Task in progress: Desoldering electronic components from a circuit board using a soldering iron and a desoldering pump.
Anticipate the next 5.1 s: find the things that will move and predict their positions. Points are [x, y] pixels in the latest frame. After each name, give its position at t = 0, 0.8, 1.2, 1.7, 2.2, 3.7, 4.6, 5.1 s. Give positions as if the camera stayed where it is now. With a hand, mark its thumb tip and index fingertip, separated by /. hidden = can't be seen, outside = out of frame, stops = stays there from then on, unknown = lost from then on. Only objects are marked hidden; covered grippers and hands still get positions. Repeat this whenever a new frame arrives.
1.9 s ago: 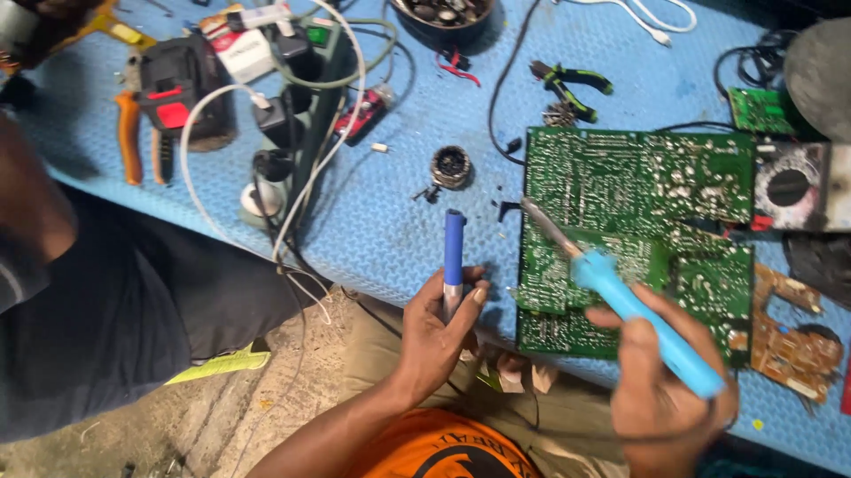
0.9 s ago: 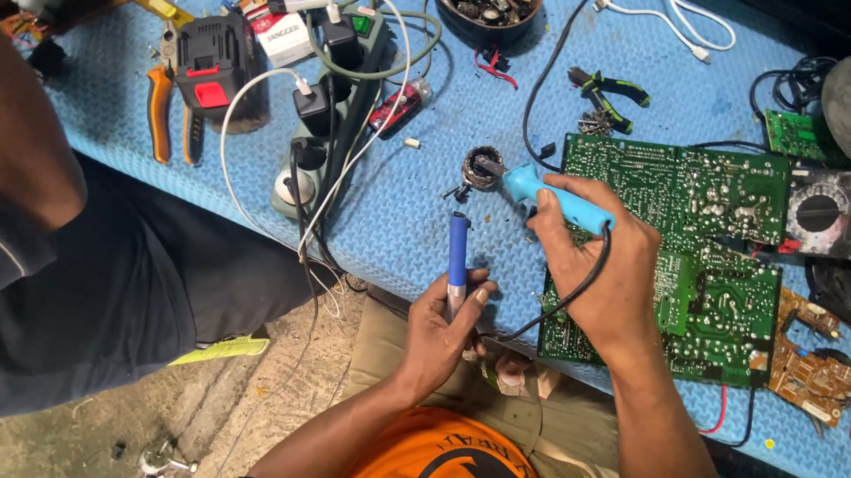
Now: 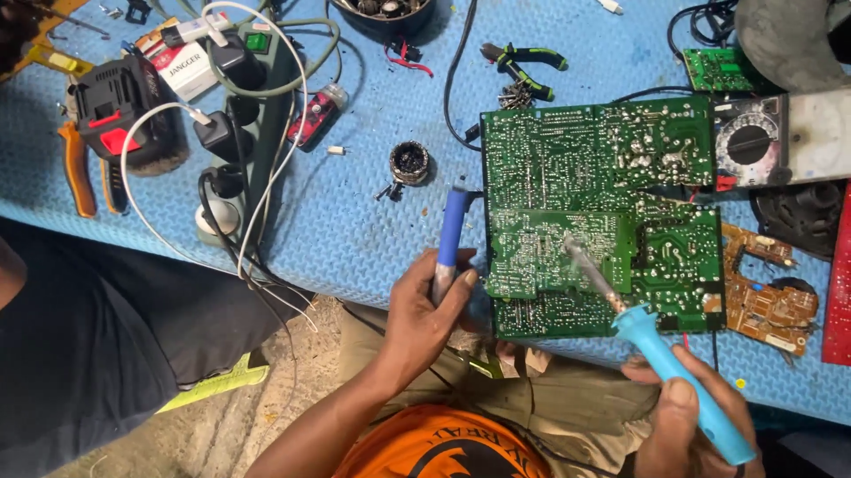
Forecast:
light blue soldering iron: [654, 348] [630, 350] [631, 357] [636, 368] [649, 373] [449, 187] [665, 367] [646, 366]
blue and silver desoldering pump: [449, 244] [473, 234] [477, 238] [479, 237] [478, 240] [371, 244] [460, 232] [469, 247]
left hand: [471, 279]/[475, 259] [512, 276]/[494, 241] [512, 280]/[497, 251] [516, 280]/[502, 251] [516, 279]/[501, 252] [410, 262]/[401, 244] [507, 280]/[482, 231] [513, 288]/[491, 262]
right hand: [678, 378]/[677, 350] [648, 380]/[656, 348] [652, 391]/[657, 356] [659, 397]/[662, 363] [676, 405]/[680, 372] [451, 200]/[451, 176] [691, 407]/[690, 359] [674, 394]/[673, 366]

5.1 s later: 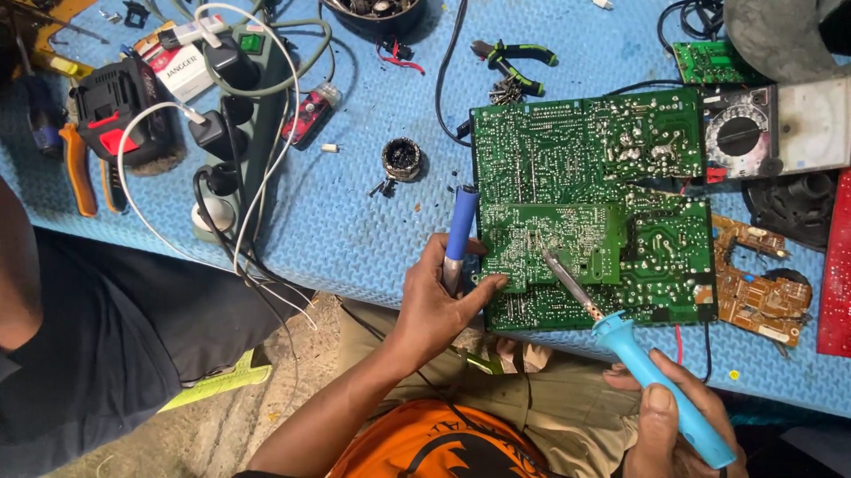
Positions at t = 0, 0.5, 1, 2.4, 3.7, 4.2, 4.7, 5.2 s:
light blue soldering iron: [632, 355] [622, 359] [620, 359] [631, 364] [624, 340] [620, 330] stops
blue and silver desoldering pump: [459, 240] [465, 246] [464, 245] [465, 246] [465, 244] [466, 239] [453, 231] [448, 219]
left hand: [502, 280]/[481, 256] [502, 283]/[482, 260] [502, 282]/[483, 261] [503, 283]/[485, 261] [504, 281]/[489, 259] [501, 276]/[490, 249] [475, 264]/[472, 253] [439, 238]/[457, 219]
right hand: [658, 381]/[659, 355] [649, 387]/[650, 359] [641, 388]/[646, 361] [664, 397]/[660, 367] [647, 369]/[651, 342] [639, 357]/[651, 326] [644, 348]/[654, 318] [644, 346]/[648, 321]

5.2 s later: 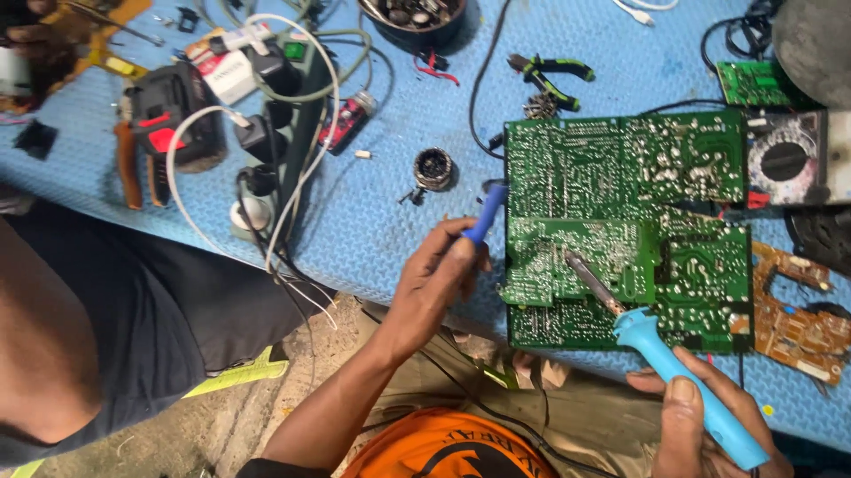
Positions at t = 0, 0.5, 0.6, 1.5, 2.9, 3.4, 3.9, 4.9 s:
blue and silver desoldering pump: [479, 231] [464, 246] [460, 243] [453, 244] [518, 179] [548, 170] [555, 175] [403, 209]
left hand: [469, 250]/[487, 231] [467, 260]/[491, 246] [466, 266]/[484, 257] [443, 252]/[459, 253] [536, 222]/[532, 149] [553, 213]/[563, 141] [560, 217]/[575, 147] [376, 230]/[442, 219]
right hand: [676, 374]/[680, 348] [674, 382]/[681, 347] [674, 381]/[680, 348] [666, 401]/[684, 343] [666, 393]/[688, 339] [661, 407]/[681, 339] [665, 387]/[681, 343] [689, 424]/[684, 365]

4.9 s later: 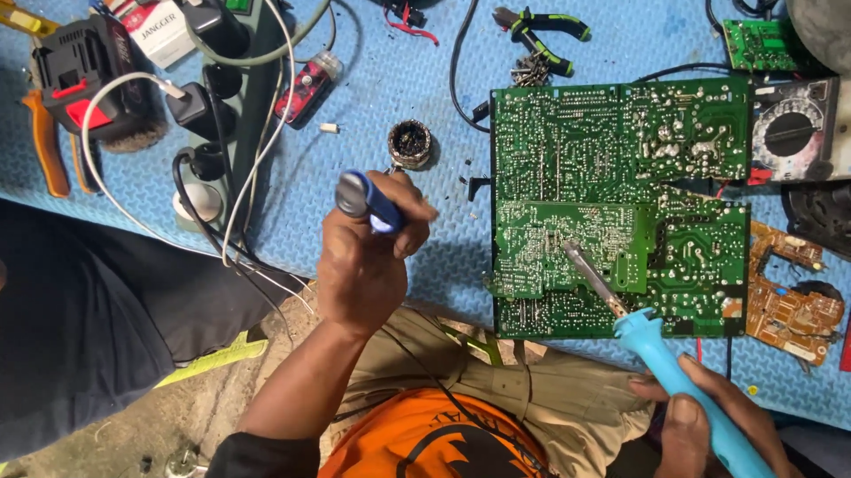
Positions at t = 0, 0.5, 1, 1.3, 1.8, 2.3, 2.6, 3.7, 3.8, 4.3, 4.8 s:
light blue soldering iron: [657, 356] [657, 344] [651, 343] [650, 345] [654, 345] [661, 367] [655, 361] [649, 348] [650, 349] [650, 349] [670, 371]
blue and silver desoldering pump: [375, 207] [401, 214] [461, 166] [567, 179] [576, 183] [510, 198] [429, 218] [431, 199] [460, 165] [563, 173] [598, 197]
left hand: [341, 239]/[423, 216] [393, 209]/[439, 241] [469, 210]/[480, 165] [565, 225]/[596, 149] [573, 229]/[607, 157] [526, 232]/[559, 171] [458, 245]/[477, 193] [432, 219]/[465, 195] [476, 221]/[494, 158] [566, 224]/[590, 139] [579, 234]/[605, 172]
right hand: [686, 419]/[681, 355] [671, 375]/[689, 335] [666, 390]/[678, 339] [665, 403]/[675, 333] [670, 388]/[679, 341] [698, 462]/[688, 378] [683, 421]/[681, 361] [668, 396]/[681, 338] [669, 401]/[683, 339] [661, 398]/[680, 339] [687, 449]/[693, 380]

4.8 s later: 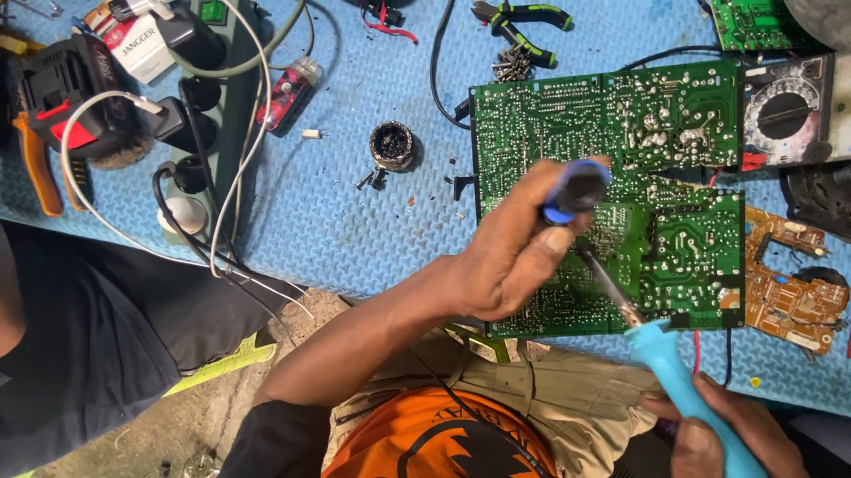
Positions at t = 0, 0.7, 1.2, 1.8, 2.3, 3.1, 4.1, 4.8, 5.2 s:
light blue soldering iron: [668, 366] [678, 358] [669, 375] [654, 364] [647, 357] stops
blue and silver desoldering pump: [574, 194] [488, 310] [377, 461] [419, 267] [436, 274] [442, 269] [432, 299] [537, 181] [547, 181]
right hand: [686, 447]/[692, 376] [707, 378]/[660, 379] [708, 407]/[667, 389] [679, 416]/[686, 371] [692, 438]/[677, 367] [679, 419]/[679, 359] [667, 412]/[673, 346] [659, 404]/[670, 349] [663, 398]/[667, 349]

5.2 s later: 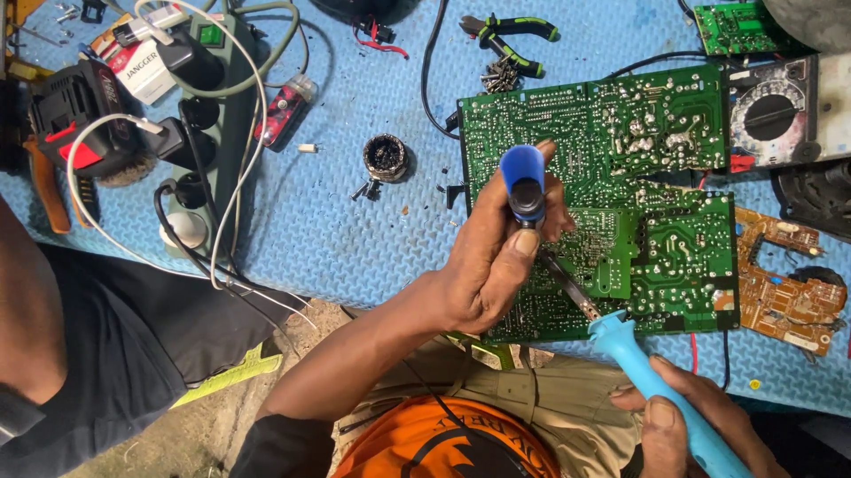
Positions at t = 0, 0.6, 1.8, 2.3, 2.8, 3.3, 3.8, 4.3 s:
light blue soldering iron: [632, 357] [656, 401] [642, 372] [644, 367] [662, 367] [643, 366] [636, 366] [621, 367]
blue and silver desoldering pump: [525, 189] [505, 227] [372, 239] [379, 236] [386, 232] [389, 232] [368, 273] [404, 282]
left hand: [528, 238]/[544, 153] [514, 261]/[543, 198] [380, 284]/[407, 222] [385, 274]/[418, 224] [387, 270]/[425, 222] [383, 268]/[430, 225] [311, 282]/[414, 302] [389, 282]/[445, 298]
right hand: [652, 400]/[657, 352] [686, 473]/[694, 418] [675, 431]/[675, 378] [686, 443]/[677, 378] [696, 411]/[671, 389] [671, 420]/[674, 373] [668, 432]/[668, 373] [646, 417]/[648, 376]

